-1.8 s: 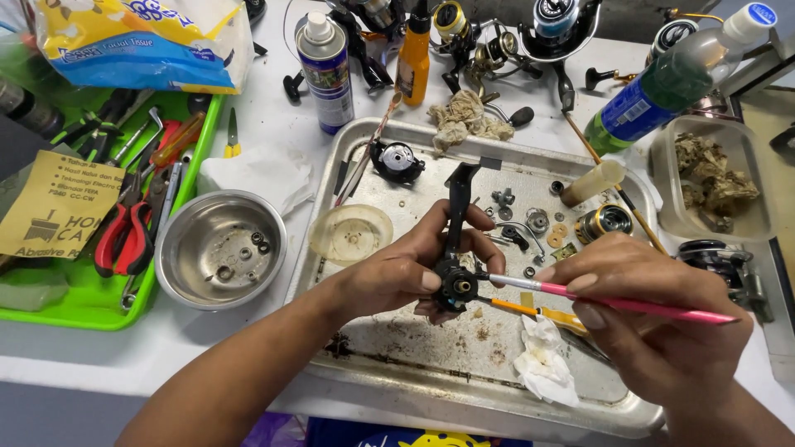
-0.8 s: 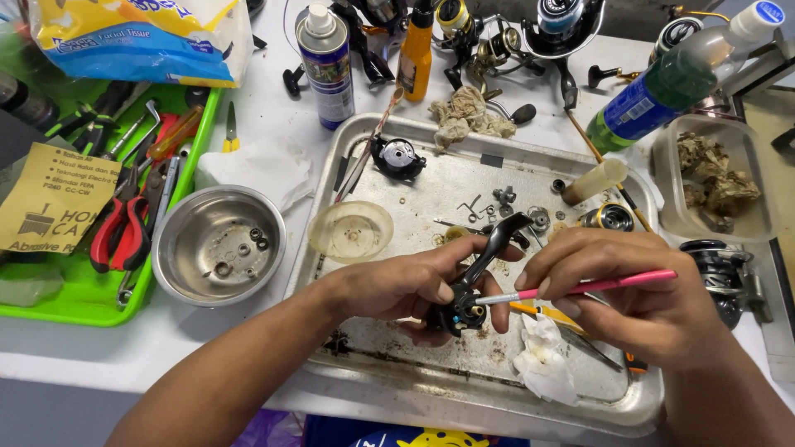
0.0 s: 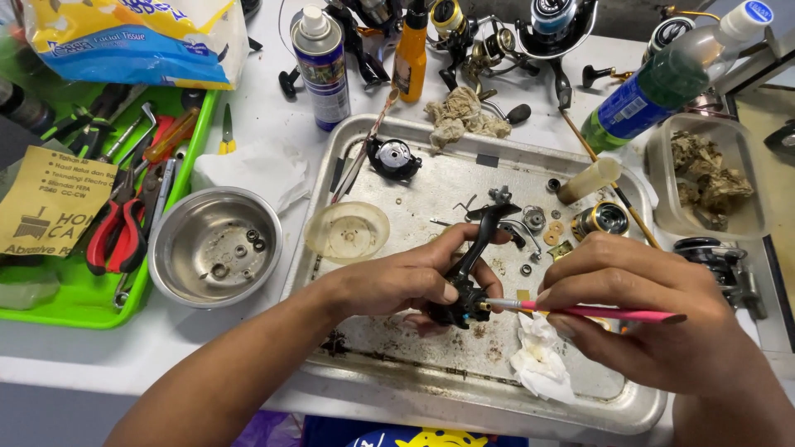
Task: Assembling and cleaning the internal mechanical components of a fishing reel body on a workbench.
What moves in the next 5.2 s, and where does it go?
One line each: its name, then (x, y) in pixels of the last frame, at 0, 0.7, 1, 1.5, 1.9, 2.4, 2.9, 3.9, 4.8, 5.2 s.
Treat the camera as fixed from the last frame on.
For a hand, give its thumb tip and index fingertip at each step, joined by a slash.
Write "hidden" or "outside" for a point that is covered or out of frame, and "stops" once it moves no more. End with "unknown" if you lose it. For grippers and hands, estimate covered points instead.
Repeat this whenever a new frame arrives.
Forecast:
black fishing reel body: (458, 292) (464, 273) (459, 263) (447, 243) (450, 236) (439, 223) (445, 257) (442, 252) (431, 223) (443, 230)
pink-handled paintbrush: (575, 310) (584, 281) (585, 258) (571, 236) (553, 230) (583, 213) (595, 207) (611, 273) (581, 183) (544, 225)
left hand: (452, 297)/(507, 244) (464, 290)/(486, 246) (460, 281)/(468, 236) (461, 265)/(432, 231) (462, 256)/(435, 255) (452, 246)/(418, 227) (438, 274)/(427, 241) (440, 267)/(427, 226) (423, 236)/(429, 185) (435, 239)/(443, 195)
right hand: (548, 320)/(545, 302) (554, 275)/(568, 291) (567, 251)/(566, 265) (580, 229)/(556, 241) (566, 217)/(539, 241) (611, 194)/(577, 204) (610, 194)/(591, 208) (625, 277)/(608, 260) (552, 208)/(530, 183) (528, 284)/(523, 255)

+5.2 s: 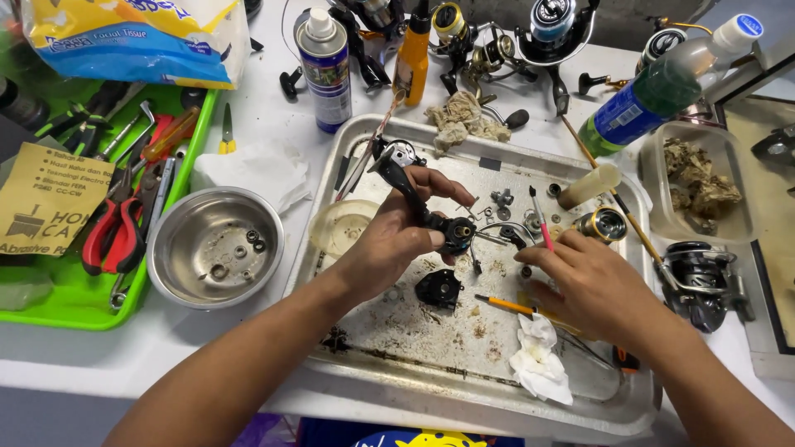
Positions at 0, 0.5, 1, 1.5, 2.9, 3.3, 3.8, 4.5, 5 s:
black fishing reel body: (448, 231) (457, 244) (463, 265) (455, 268) (434, 255) (432, 251) (433, 247) stops
pink-handled paintbrush: (543, 227) (539, 229) (591, 214) (579, 210) (568, 279) (564, 283) (572, 287) (578, 291) (586, 285)
small metal ball bearing: (525, 272) (527, 268) (570, 284) (521, 270) (478, 253) (475, 252) (476, 252) (484, 254) (482, 250)
left hand: (441, 240)/(448, 196) (454, 253)/(472, 214) (466, 266)/(484, 242) (478, 263)/(486, 254) (463, 271)/(466, 256) (457, 271)/(460, 256) (458, 272)/(460, 257) (470, 270)/(467, 258) (468, 265)/(465, 253)
right hand: (528, 286)/(522, 257) (528, 282)/(518, 256) (568, 302)/(567, 251) (517, 291)/(523, 240) (615, 296)/(535, 268) (591, 287)/(535, 281) (603, 290)/(545, 287) (610, 295)/(551, 286) (616, 283)/(559, 285)

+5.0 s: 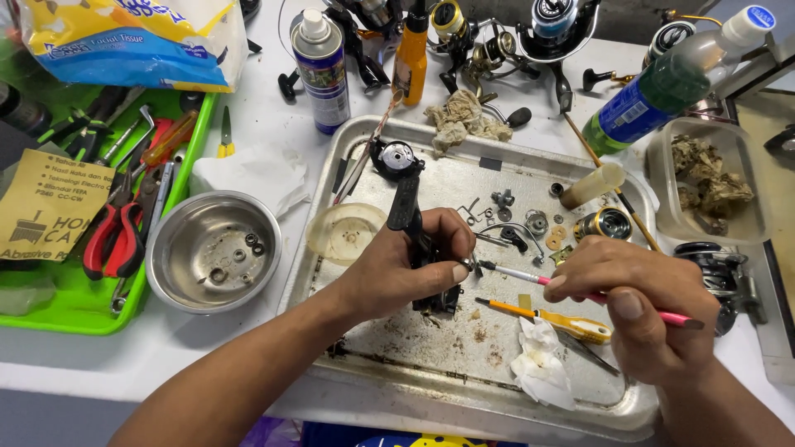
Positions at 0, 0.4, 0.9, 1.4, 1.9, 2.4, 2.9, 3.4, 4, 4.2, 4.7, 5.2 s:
black fishing reel body: (424, 251) (424, 251) (413, 238) (415, 238) (417, 240) (416, 242) (418, 246) stops
pink-handled paintbrush: (584, 293) (571, 301) (520, 246) (520, 245) (573, 258) (559, 268) (560, 272) (562, 274) (565, 277) stops
small metal ball bearing: (467, 264) (467, 265) (457, 245) (459, 249) (460, 250) (458, 250) (460, 254) stops
left hand: (464, 271)/(461, 259) (463, 272)/(462, 260) (457, 252)/(455, 238) (458, 255)/(456, 243) (457, 256)/(456, 245) (457, 256)/(455, 245) (458, 261)/(457, 249) (458, 262)/(458, 250) stops
right hand: (615, 293)/(557, 292) (595, 295)/(543, 297) (493, 244)/(487, 240) (495, 245)/(488, 243) (608, 262)/(588, 251) (592, 271)/(573, 266) (591, 280)/(570, 269) (594, 283)/(572, 274) (595, 284)/(574, 276) (593, 286)/(568, 279) (601, 286)/(577, 279) (591, 287)/(569, 281)

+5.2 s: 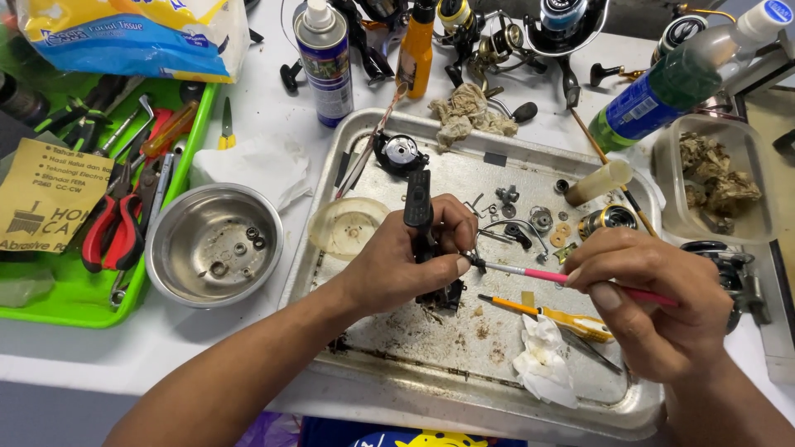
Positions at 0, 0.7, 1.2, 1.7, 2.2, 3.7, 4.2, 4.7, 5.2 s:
black fishing reel body: (425, 245) (424, 245) (425, 246) (426, 247) (426, 247) (422, 240) (416, 233) (414, 231) (409, 236)
pink-handled paintbrush: (571, 281) (574, 284) (570, 288) (573, 288) (573, 284) (602, 220) (528, 236) (516, 243) (532, 218)
small metal ball bearing: (468, 257) (468, 257) (469, 258) (469, 259) (470, 258) (465, 254) (459, 245) (456, 242) (450, 251)
left hand: (463, 265)/(464, 253) (462, 264)/(464, 252) (464, 266)/(465, 253) (462, 267)/(465, 253) (463, 268)/(467, 255) (459, 261)/(459, 249) (455, 249)/(452, 241) (455, 246)/(454, 234) (451, 255)/(449, 241)
right hand: (599, 286)/(576, 281) (606, 294)/(578, 289) (598, 294)/(570, 292) (601, 293)/(573, 291) (601, 292)/(575, 289) (633, 237)/(601, 218) (544, 246)/(526, 224) (521, 256)/(512, 239) (452, 265)/(471, 242)

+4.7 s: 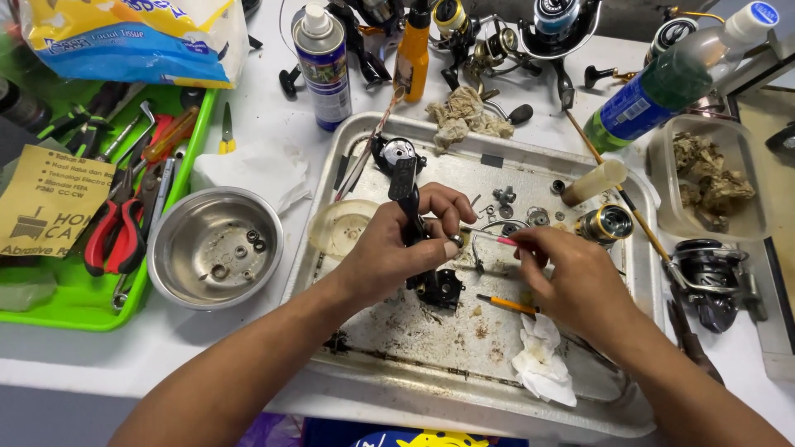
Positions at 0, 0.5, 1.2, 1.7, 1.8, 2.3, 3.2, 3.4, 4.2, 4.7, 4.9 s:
black fishing reel body: (414, 231) (408, 235) (432, 252) (407, 231) (404, 230) (398, 232) (408, 238) (410, 234) (415, 236) stops
pink-handled paintbrush: (514, 242) (528, 218) (555, 173) (509, 182) (490, 182) (480, 204) (510, 229) (521, 246) (517, 260) stops
small metal ball bearing: (455, 241) (449, 249) (472, 263) (451, 234) (448, 232) (442, 230) (450, 237) (453, 233) (458, 239) stops
small cup of yellow grease: (461, 240) (467, 239) (535, 200) (484, 195) (469, 195) (461, 220) (465, 252) stops
left hand: (454, 245)/(453, 233) (450, 253)/(448, 239) (465, 271)/(466, 260) (446, 240)/(444, 233) (445, 240)/(441, 231) (442, 235)/(436, 226) (448, 242)/(443, 232) (449, 239)/(440, 237) (455, 241)/(449, 236) (451, 247)/(448, 242) (451, 249)/(450, 245)
right hand: (519, 256)/(511, 239) (452, 265)/(470, 241) (550, 208)/(528, 203) (479, 211)/(490, 188) (467, 212)/(481, 188) (458, 239)/(473, 208) (492, 242)/(500, 238) (511, 249)/(510, 246) (509, 267)/(510, 251) (535, 367)/(559, 357) (546, 359)/(559, 363)

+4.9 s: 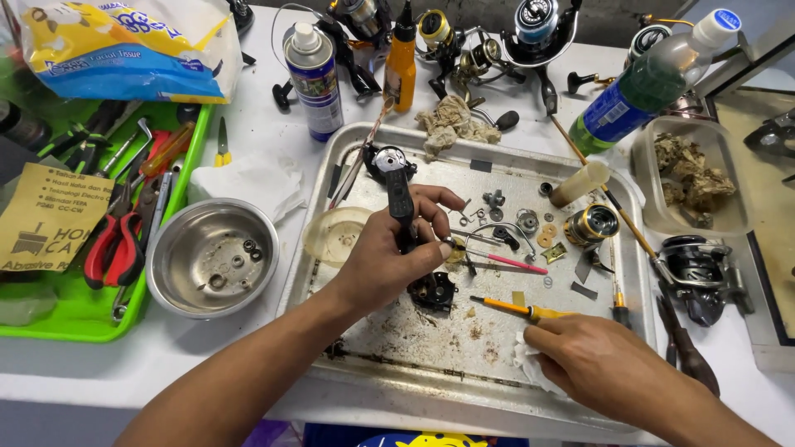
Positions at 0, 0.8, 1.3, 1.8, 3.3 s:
black fishing reel body: (406, 236) (425, 259) (434, 269) (434, 272) (429, 260)
small metal ball bearing: (448, 242) (465, 273) (471, 285) (474, 287) hidden
left hand: (439, 249)/(438, 245) (457, 278)/(467, 248) (462, 290)/(469, 272) (465, 294)/(473, 274) (446, 204)/(445, 250)
right hand: (539, 356)/(552, 359) (481, 274)/(467, 273) (480, 285)/(477, 286) (479, 288)/(477, 289) (440, 278)/(456, 267)

